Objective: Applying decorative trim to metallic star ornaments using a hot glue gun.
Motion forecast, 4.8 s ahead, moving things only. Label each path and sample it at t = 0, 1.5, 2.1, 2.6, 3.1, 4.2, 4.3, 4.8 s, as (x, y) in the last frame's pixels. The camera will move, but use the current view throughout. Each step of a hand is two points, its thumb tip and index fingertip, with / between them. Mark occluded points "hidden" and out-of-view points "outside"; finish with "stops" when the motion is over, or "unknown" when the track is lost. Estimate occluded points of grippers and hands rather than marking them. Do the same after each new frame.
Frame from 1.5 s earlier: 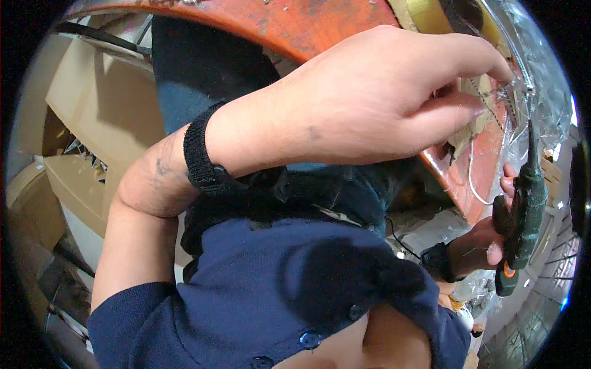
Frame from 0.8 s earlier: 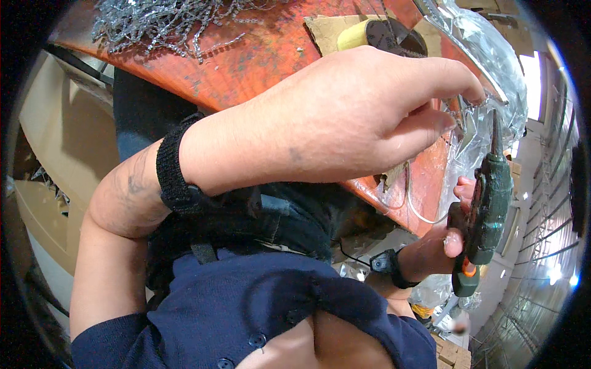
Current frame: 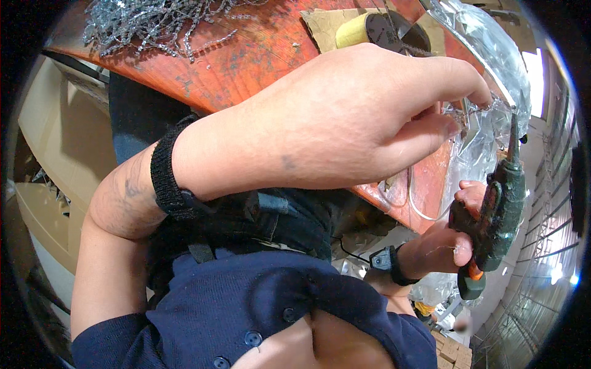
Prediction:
dark green hot glue gun: (497, 214) (461, 160) (437, 153) stops
large silver metallic star: (471, 51) (471, 51) (471, 51) (471, 51) (459, 47) hidden hidden (438, 42)
silver beaded trim strand: (466, 120) (362, 182) (347, 183) (387, 195) (436, 215) (405, 92) (405, 91) (401, 84)
left hand: (448, 140)/(483, 109) (313, 228)/(324, 215) (305, 238)/(316, 225) (303, 282)/(311, 231) (425, 45)/(462, 19) unknown
right hand: (459, 270)/(472, 194) (452, 164)/(460, 164) (433, 169)/(449, 153) (356, 242)/(360, 233) (383, 287)/(384, 278) (437, 56)/(437, 49) (442, 59)/(441, 51) (438, 55)/(439, 47)

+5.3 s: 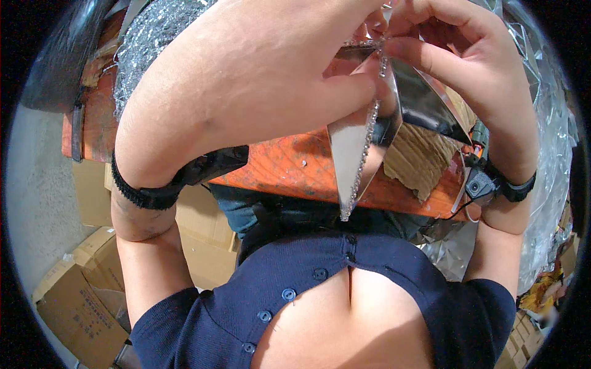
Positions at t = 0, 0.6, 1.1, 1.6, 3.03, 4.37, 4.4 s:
dark green hot glue gun: (479, 144) (479, 144) (479, 144) hidden hidden (484, 83) (483, 84)
large silver metallic star: (382, 65) (378, 61) (382, 58) (379, 57) (369, 43) stops
silver beaded trim strand: (371, 131) (369, 129) (362, 127) (353, 113) (282, 28) stops
left hand: (409, 103)/outside (401, 86)/outside (374, 51)/outside (304, 102)/(297, 84) (309, 116)/(304, 98) (227, 135)/(213, 136) (239, 133)/(225, 133)
right hand: (405, 51)/(392, 32) (393, 44)/(383, 19) (466, 31)/(441, 32) (455, 124)/(449, 96) unknown

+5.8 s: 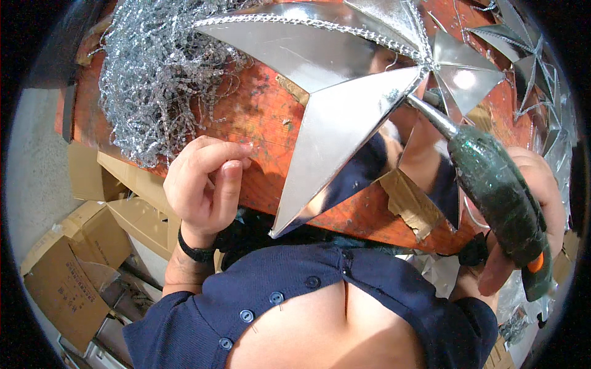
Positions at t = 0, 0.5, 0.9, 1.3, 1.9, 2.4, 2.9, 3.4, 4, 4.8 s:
dark green hot glue gun: (494, 189) (472, 227) (462, 224) (443, 240) (413, 280) (419, 267) (398, 271) (375, 283) (396, 279) (503, 209)
silver beaded trim strand: hidden hidden hidden hidden hidden (285, 220) (279, 232) (276, 242) (273, 248) (261, 256)
left hand: (235, 154)/(241, 147) (240, 152)/(244, 147) (240, 152)/(243, 148) (241, 153)/(245, 148) (251, 205)/(230, 129) (281, 235)/(293, 213) (264, 248)/(279, 240) (265, 266)/(277, 251) (265, 267)/(273, 255) (232, 313)/(233, 301)
right hand: (484, 240)/(503, 182) (428, 331)/(493, 200) (423, 307)/(483, 205) (418, 313)/(470, 216) (388, 336)/(431, 255) (385, 314)/(429, 250) (364, 312)/(412, 266) (342, 316)/(398, 274) (359, 318)/(413, 267) (522, 225)/(539, 208)

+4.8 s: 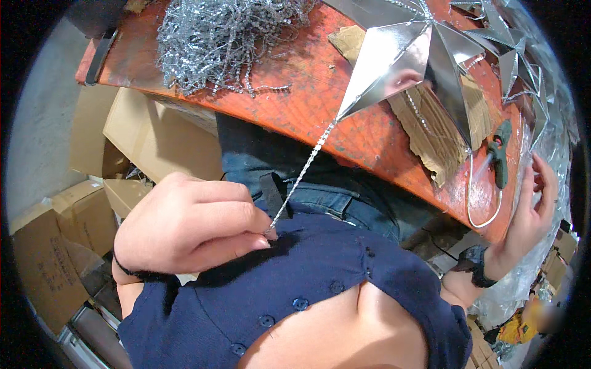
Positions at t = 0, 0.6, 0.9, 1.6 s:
large silver metallic star: (428, 30) (428, 30) (428, 41) (421, 44)
silver beaded trim strand: (303, 173) (372, 213) (390, 234) (426, 109)
left hand: (256, 252)/(261, 233) (389, 67)/outside (415, 68)/outside (398, 79)/outside
right hand: (521, 172)/(532, 154) (389, 257)/(376, 249) (402, 289)/(395, 282) (441, 82)/(436, 70)

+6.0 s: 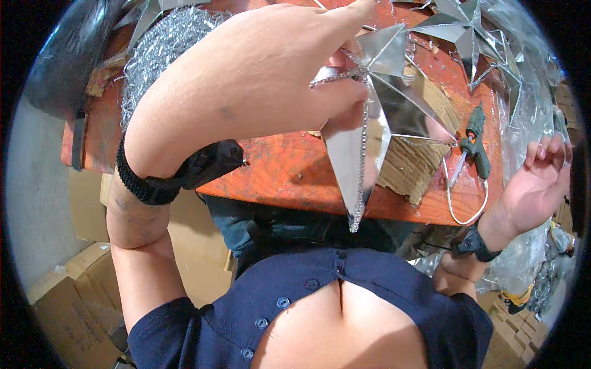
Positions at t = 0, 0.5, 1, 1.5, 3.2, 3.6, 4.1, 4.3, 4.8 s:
silver beaded trim strand: (334, 77) (308, 82) (282, 89) stops
left hand: (367, 97)/(357, 3) (371, 79)/(362, 3) (304, 2)/outside (38, 187)/(43, 182) (387, 131)/(400, 100) (396, 136)/(388, 123) (340, 143)/(348, 127) (317, 147)/(327, 138) (266, 172)/(246, 161)
right hand: (565, 166)/(558, 141) (550, 190)/(544, 170) (548, 192)/(544, 173) (540, 180)/(540, 174) (469, 109)/(462, 97) (455, 133)/(444, 122) (430, 106)/(425, 93) (413, 67)/(404, 58) (397, 76)/(390, 62)

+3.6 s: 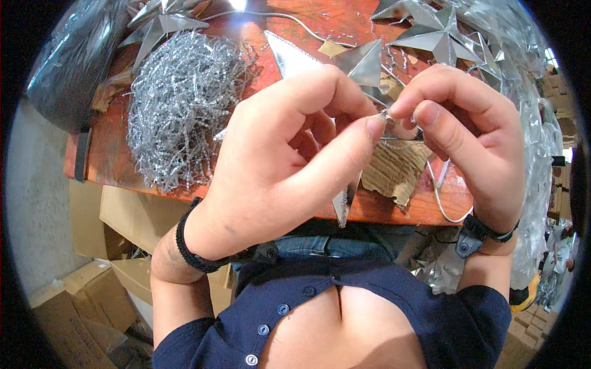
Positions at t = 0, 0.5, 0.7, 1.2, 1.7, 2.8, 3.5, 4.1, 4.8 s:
large silver metallic star: (351, 78) (351, 78) (351, 78) (351, 78) (351, 78) (351, 78) (351, 78) (351, 78) (336, 90)
silver beaded trim strand: (274, 106) (274, 106) (274, 106) (274, 106) (274, 106) (274, 106) (274, 106) (274, 106) (292, 125)
silver beaded trim strand: (344, 205) (344, 205) (344, 205) (344, 205) (344, 205) (344, 205) (344, 205) (344, 205) (356, 149)
left hand: (367, 135)/(361, 127) (324, 148)/(329, 133) (305, 154)/(312, 144) (262, 174)/(245, 164) (201, 159)/(194, 133) (183, 155)/(177, 133) (180, 148)/(178, 129) (228, 144)/(202, 111) (274, 163)/(224, 93)
right hand: (414, 123)/(408, 118) (397, 108)/(391, 98) (384, 78)/(375, 72) (371, 87)/(364, 77) (375, 92)/(370, 82) (383, 94)/(379, 82) (402, 85)/(385, 74) (392, 112)/(370, 90) (388, 118)/(372, 99)

